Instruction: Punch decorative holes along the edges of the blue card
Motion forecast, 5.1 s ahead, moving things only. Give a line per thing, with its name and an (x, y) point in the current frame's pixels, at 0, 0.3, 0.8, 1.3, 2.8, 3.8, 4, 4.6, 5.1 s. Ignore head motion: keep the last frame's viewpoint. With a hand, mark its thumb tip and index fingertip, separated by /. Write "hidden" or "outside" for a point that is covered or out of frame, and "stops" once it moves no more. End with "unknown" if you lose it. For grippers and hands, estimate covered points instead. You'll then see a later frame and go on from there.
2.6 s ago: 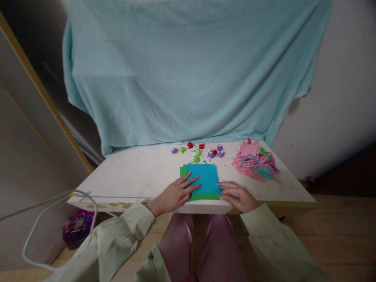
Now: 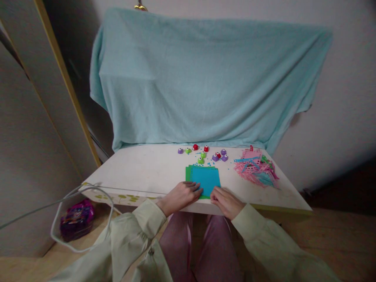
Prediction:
left hand: (201, 197)/(205, 192) (198, 194)/(202, 190) (197, 197)/(200, 193) (199, 196)/(198, 195) (197, 190)/(196, 191) (191, 193)/(205, 193) (192, 193)/(204, 193) (193, 196)/(206, 192) (190, 197)/(203, 192)
right hand: (214, 198)/(214, 201) (248, 171)/(247, 162) (217, 188)/(208, 187) (210, 193)/(208, 192) (207, 189)/(210, 189) (213, 186)/(214, 181) (214, 196)/(207, 188) (210, 199)/(203, 191) (220, 197)/(214, 191)

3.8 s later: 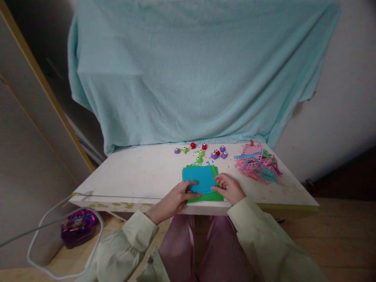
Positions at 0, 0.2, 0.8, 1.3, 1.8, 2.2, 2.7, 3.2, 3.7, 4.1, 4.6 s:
left hand: (189, 197)/(204, 196) (190, 197)/(204, 197) (191, 200)/(205, 195) (189, 201)/(202, 195) (185, 205)/(197, 197) (185, 206)/(197, 197) (186, 205)/(197, 195) (176, 205)/(189, 197) (185, 208)/(197, 196) (189, 207)/(200, 195) (175, 207)/(186, 198)
right hand: (213, 187)/(214, 182) (214, 199)/(206, 191) (210, 202)/(202, 194) (221, 199)/(214, 193) (232, 195)/(224, 187) (208, 206)/(200, 193) (208, 204)/(200, 193) (208, 205)/(199, 194) (210, 204)/(202, 195) (223, 201)/(214, 193) (224, 201)/(215, 193)

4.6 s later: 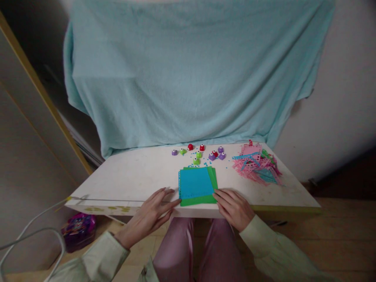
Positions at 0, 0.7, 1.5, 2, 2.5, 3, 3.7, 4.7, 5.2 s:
punched blue paper strip: hidden hidden hidden hidden hidden hidden hidden (202, 205) (209, 208)
left hand: (170, 210)/(181, 201) (183, 190)/(183, 186) (181, 195)/(184, 186) (182, 195)/(184, 186) (181, 198)/(184, 187) (183, 200)/(184, 187) (188, 197)/(184, 186) (193, 191)/(184, 184) (192, 195)/(207, 186)
right hand: (221, 203)/(211, 195) (202, 195)/(201, 189) (182, 200)/(182, 197) (181, 200)/(181, 199) (190, 205)/(185, 194) (190, 201)/(190, 200) (194, 198)/(193, 198) (207, 202)/(207, 201) (208, 197)/(205, 194)

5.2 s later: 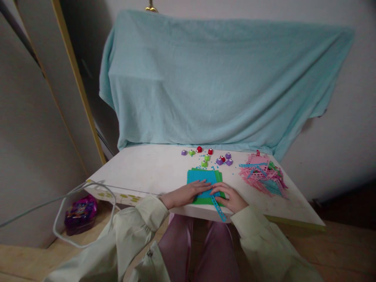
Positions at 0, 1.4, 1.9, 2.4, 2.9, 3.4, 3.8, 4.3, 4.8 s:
blue card: (202, 183) (203, 186) (226, 219) (237, 261) (239, 264) (239, 266) (240, 268) (240, 269) (229, 257)
punched blue paper strip: (218, 208) (243, 165) stops
left hand: (199, 195)/(214, 188) (209, 202)/(211, 194) (226, 214)/(222, 219) (226, 238)/(223, 242) (218, 241)/(219, 247) (211, 239)/(216, 243) (217, 246)/(220, 252) (213, 247)/(217, 251) (217, 236)/(215, 239)
right hand: (215, 198)/(212, 195) (251, 177)/(262, 165) (231, 225)/(229, 190) (241, 255)/(248, 243) (240, 256)/(247, 245) (240, 260)/(243, 242) (243, 266)/(241, 244) (242, 266)/(241, 246) (227, 243)/(234, 234)

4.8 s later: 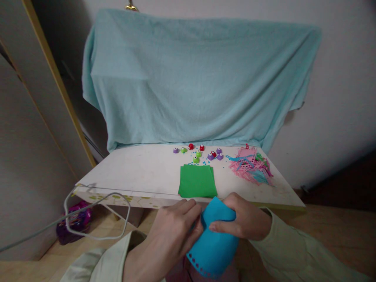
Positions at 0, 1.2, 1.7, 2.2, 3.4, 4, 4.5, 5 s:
blue card: (214, 239) (224, 232) (243, 194) (225, 221) (218, 226) (214, 232) (211, 219) (215, 220)
left hand: (203, 221)/(201, 225) (186, 177)/(187, 179) (218, 164)/(231, 177) (223, 203)/(215, 202) (217, 209)/(211, 218) (212, 203)/(207, 209) (213, 206)/(202, 210) (212, 214)/(194, 219)
right hand: (212, 228)/(220, 220) (230, 219)/(236, 218) (251, 188)/(247, 191) (248, 193)/(241, 183) (229, 210)/(229, 214) (239, 174)/(237, 176) (222, 210)/(221, 209) (226, 211)/(222, 212)

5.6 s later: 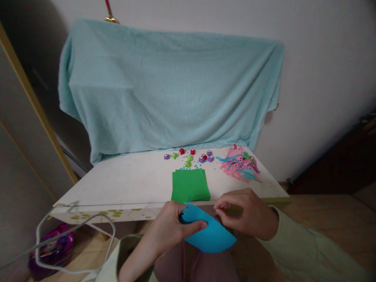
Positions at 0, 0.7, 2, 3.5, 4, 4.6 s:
blue card: (208, 231) (207, 234) (197, 244) (195, 242) (192, 228) (188, 212)
right hand: (222, 213)/(217, 214) (220, 223)/(217, 225) (211, 217)/(208, 222) (208, 222)/(210, 224) (234, 178)/(238, 183) (203, 211)/(194, 188)

